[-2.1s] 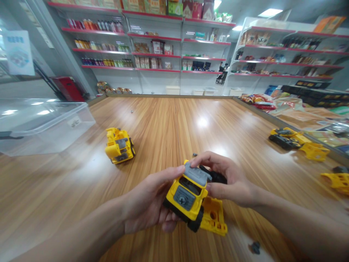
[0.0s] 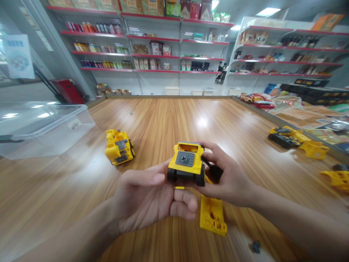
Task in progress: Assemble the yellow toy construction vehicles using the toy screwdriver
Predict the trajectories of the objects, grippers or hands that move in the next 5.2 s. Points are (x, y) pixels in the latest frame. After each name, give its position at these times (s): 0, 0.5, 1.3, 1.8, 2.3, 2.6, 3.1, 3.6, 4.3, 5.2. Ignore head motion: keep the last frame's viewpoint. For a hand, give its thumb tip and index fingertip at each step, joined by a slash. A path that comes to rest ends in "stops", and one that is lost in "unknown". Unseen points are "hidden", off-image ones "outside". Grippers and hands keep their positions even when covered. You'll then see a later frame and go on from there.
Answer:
yellow toy truck with gray cab roof and black wheels: (187, 164) (186, 164) (174, 171) (178, 172) (182, 178) (184, 185) (182, 178) (182, 182) (182, 181) (183, 179)
black toy screwdriver: (213, 169) (211, 169) (210, 158) (210, 160) (213, 174) (201, 181) (214, 171) (214, 181) (209, 179) (199, 190)
gray toy screw: hidden hidden (199, 163) (197, 160) (191, 171) (192, 171) (194, 171) hidden hidden hidden
left hand: (169, 174)/(195, 170) (189, 173)/(189, 170) (177, 162)/(178, 161) (176, 168)/(182, 165) (185, 169)/(186, 164) (188, 174)/(186, 166) (183, 167)/(184, 167) (187, 173)/(184, 165) (186, 172)/(183, 165) (185, 172)/(179, 161)
right hand: (195, 189)/(194, 146) (194, 179)/(189, 149) (202, 158)/(201, 161) (201, 162)/(202, 163) (196, 176)/(193, 171) (193, 187)/(189, 180) (205, 174)/(203, 174) (203, 184)/(194, 185) (200, 186)/(195, 181) (195, 194)/(189, 193)

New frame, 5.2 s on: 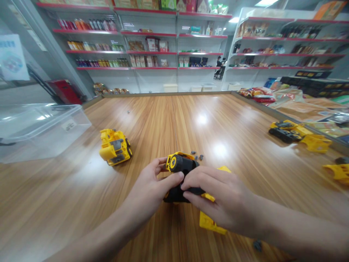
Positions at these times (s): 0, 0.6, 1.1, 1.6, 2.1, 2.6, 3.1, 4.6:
black toy screwdriver: (197, 190) (208, 196) (209, 195) (209, 194) (215, 176) (223, 169) (222, 171) (213, 197)
left hand: (182, 171)/(177, 160) (185, 172)/(180, 160) (188, 176)/(181, 162) (187, 176)/(180, 162) (187, 172)/(186, 166) (186, 171)/(185, 163) (187, 172)/(185, 164) (184, 170)/(179, 159)
right hand: (193, 194)/(186, 193) (194, 197)/(190, 198) (193, 194)/(198, 199) (193, 189)/(197, 193) (198, 173)/(197, 173) (204, 162)/(201, 162) (199, 168)/(197, 168) (195, 200)/(189, 195)

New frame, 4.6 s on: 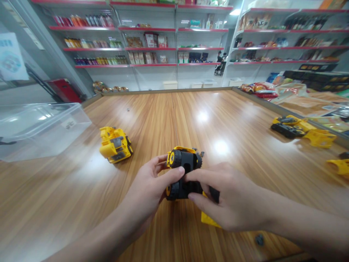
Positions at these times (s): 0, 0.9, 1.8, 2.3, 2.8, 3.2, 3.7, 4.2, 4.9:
yellow toy truck with gray cab roof and black wheels: (183, 172) (187, 183) (187, 184) (185, 179) (184, 183) (184, 185) (185, 185) (184, 180) (189, 176)
black toy screwdriver: (214, 194) (219, 180) (215, 185) (218, 178) (214, 182) (215, 184) (214, 184) (211, 164) (214, 163)
left hand: (185, 166)/(180, 156) (190, 173)/(186, 162) (190, 176)/(187, 164) (185, 167)/(184, 164) (187, 171)/(186, 168) (188, 173)/(183, 166) (188, 175)/(182, 165) (186, 169)/(185, 165) (175, 161)/(184, 161)
right hand: (197, 196)/(190, 192) (198, 177)/(192, 177) (192, 187)/(189, 180) (197, 176)/(189, 170) (193, 180)/(185, 177) (194, 180)/(190, 188) (196, 178)/(194, 183) (203, 167)/(200, 163) (205, 165)/(201, 164)

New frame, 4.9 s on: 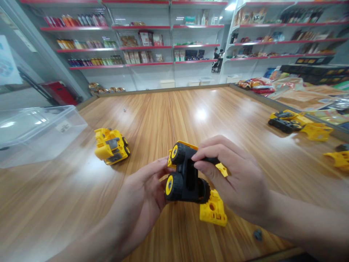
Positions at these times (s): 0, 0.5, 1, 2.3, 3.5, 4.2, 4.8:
yellow toy truck with gray cab roof and black wheels: (185, 175) (191, 175) (188, 171) (178, 173) (180, 172) (189, 176) (189, 177)
black toy screwdriver: (209, 161) (221, 155) (212, 150) (195, 154) (194, 153) (195, 147) (196, 146)
left hand: (171, 160)/(180, 160) (173, 160)/(184, 160) (176, 162)/(178, 156) (178, 159)/(175, 155) (176, 159)/(177, 158) (176, 159)/(199, 169) (173, 161)/(200, 184)
right hand: (200, 163)/(196, 163) (209, 159)/(207, 157) (206, 153)/(197, 147) (199, 157)/(190, 136) (196, 151)/(189, 138) (196, 149)/(188, 146) (198, 148)/(194, 143)

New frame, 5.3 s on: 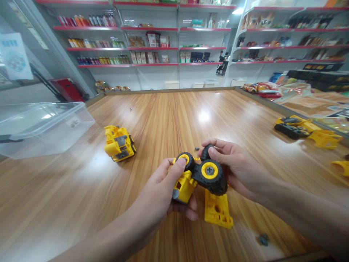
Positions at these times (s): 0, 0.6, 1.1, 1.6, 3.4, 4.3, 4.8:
yellow toy truck with gray cab roof and black wheels: (196, 178) (194, 177) (175, 161) (165, 160) (174, 169) (179, 172) (181, 175)
black toy screwdriver: (206, 153) (206, 154) (207, 148) (219, 150) (219, 187) (230, 142) (228, 146)
yellow rectangular molded base part: (218, 210) (218, 210) (218, 210) (218, 210) (215, 210) (208, 149) (214, 155)
yellow toy boom arm: (181, 194) (181, 194) (181, 194) (181, 194) (194, 180) (199, 174) (201, 173)
left hand: (188, 159)/(190, 170) (191, 162)/(185, 165) (173, 149)/(170, 148) (161, 144)/(168, 143) (170, 167)/(172, 151) (173, 164)/(176, 151) (177, 167)/(183, 155)
right hand: (207, 150)/(204, 147) (207, 150)/(204, 148) (215, 138)/(212, 139) (214, 136)/(214, 148) (219, 198)/(211, 199) (216, 141)/(215, 141) (215, 150)/(217, 148)

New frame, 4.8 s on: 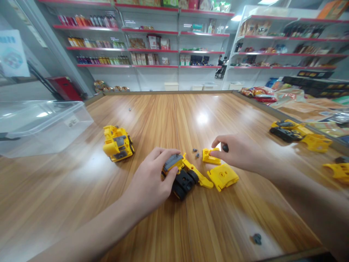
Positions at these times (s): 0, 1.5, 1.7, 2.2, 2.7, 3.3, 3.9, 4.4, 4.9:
yellow toy truck with gray cab roof and black wheels: (179, 175) (184, 181) (184, 181) (184, 179) (186, 182) (188, 183) (187, 183) (187, 182) (177, 163)
black toy screwdriver: (225, 148) (217, 174) (211, 176) (210, 177) (213, 171) (227, 170) (242, 226) (237, 229) (218, 181)
yellow rectangular molded base part: (211, 156) (206, 150) stops
yellow cover panel with screw hole: (222, 177) (206, 179) (199, 177) (197, 177) (195, 180) (196, 178) (195, 178) (196, 174) (193, 162)
yellow toy boom arm: (198, 173) (188, 164) (188, 164) (188, 164) (188, 164) (188, 164) (188, 164) (188, 164) hidden
gray toy screw: (257, 239) (257, 239) (257, 239) (257, 239) (257, 239) (257, 239) hidden hidden (199, 182)
left hand: (175, 167)/(182, 156) (180, 184)/(188, 161) (180, 188)/(189, 163) (180, 191)/(194, 161) (187, 190)/(189, 178) (187, 191)/(196, 182) (183, 197)/(196, 183) (184, 198)/(190, 182) (173, 155)/(181, 158)
right hand: (212, 152)/(215, 149) (212, 188)/(203, 171) (204, 187)/(191, 170) (195, 190)/(193, 176) (200, 174)/(195, 172) (219, 179)/(230, 184) (261, 252)/(267, 239) (252, 251)/(258, 251) (202, 189)/(194, 189)

